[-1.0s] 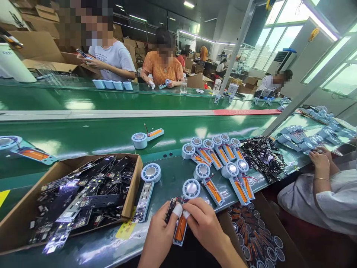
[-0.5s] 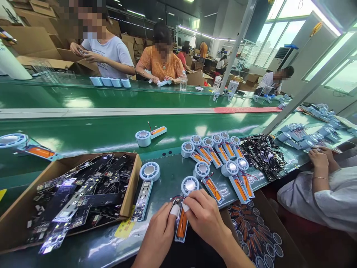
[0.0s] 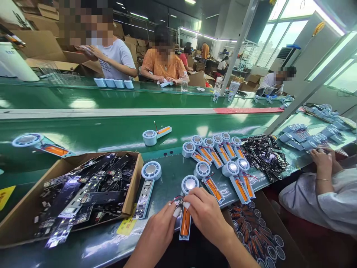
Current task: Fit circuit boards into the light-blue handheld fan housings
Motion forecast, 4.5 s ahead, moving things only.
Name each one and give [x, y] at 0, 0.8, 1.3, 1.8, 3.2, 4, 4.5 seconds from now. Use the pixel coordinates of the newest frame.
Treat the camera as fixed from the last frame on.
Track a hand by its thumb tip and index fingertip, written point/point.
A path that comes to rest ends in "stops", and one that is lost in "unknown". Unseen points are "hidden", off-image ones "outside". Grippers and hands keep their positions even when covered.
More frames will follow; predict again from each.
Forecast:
black circuit board: [177, 205] [175, 208] [174, 206] [172, 210] [174, 211] [171, 212] [171, 207]
left hand: [174, 212]/[183, 208] [166, 220]/[180, 212] [172, 209]/[176, 200] [172, 211]/[177, 201] [172, 212]/[185, 200] [172, 212]/[176, 204] [173, 210]/[178, 203]
right hand: [189, 199]/[181, 201] [181, 201]/[174, 206] [186, 200]/[179, 202] [188, 198]/[181, 201] [183, 202]/[174, 203] [187, 201]/[179, 205] [185, 196]/[176, 197]

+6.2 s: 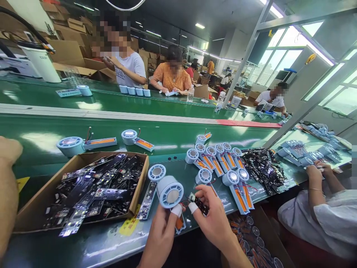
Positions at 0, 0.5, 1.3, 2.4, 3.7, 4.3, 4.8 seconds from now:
light-blue fan housing: [173, 204] [177, 205] [177, 200] [186, 188] stops
black circuit board: [200, 205] [184, 227] [192, 214] [187, 199] stops
left hand: [177, 205]/[177, 200] [169, 205]/[178, 199] [173, 204]/[173, 197] [169, 206]/[169, 196] [159, 210]/[157, 191] [160, 209]/[158, 191] [157, 207]/[159, 190]
right hand: [194, 205]/[192, 193] [171, 234]/[183, 247] [191, 221]/[188, 202] [189, 213]/[190, 188] [192, 212]/[189, 192] [192, 209]/[185, 192] [188, 208]/[186, 190]

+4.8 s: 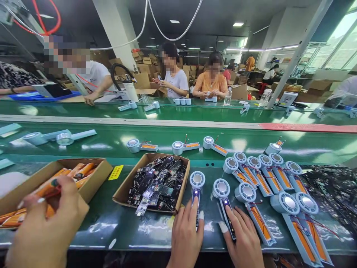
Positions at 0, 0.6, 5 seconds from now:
light-blue fan housing: [224, 201] [220, 201] [261, 135]
light-blue fan housing with circuit board: [196, 194] [197, 194] [256, 136]
light-blue fan housing with orange battery: [185, 147] [185, 147] [216, 196]
light-blue fan housing with orange battery: [141, 146] [141, 146] [201, 201]
right hand: [227, 226]/[226, 205] [228, 225]/[224, 206] [202, 204]/[219, 194]

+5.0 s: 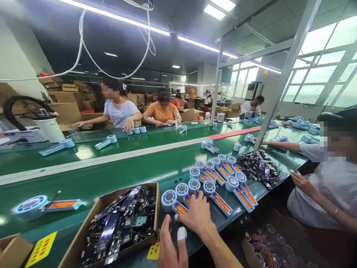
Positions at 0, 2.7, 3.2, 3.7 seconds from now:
light-blue fan housing with orange battery: [186, 197] hidden hidden [200, 183]

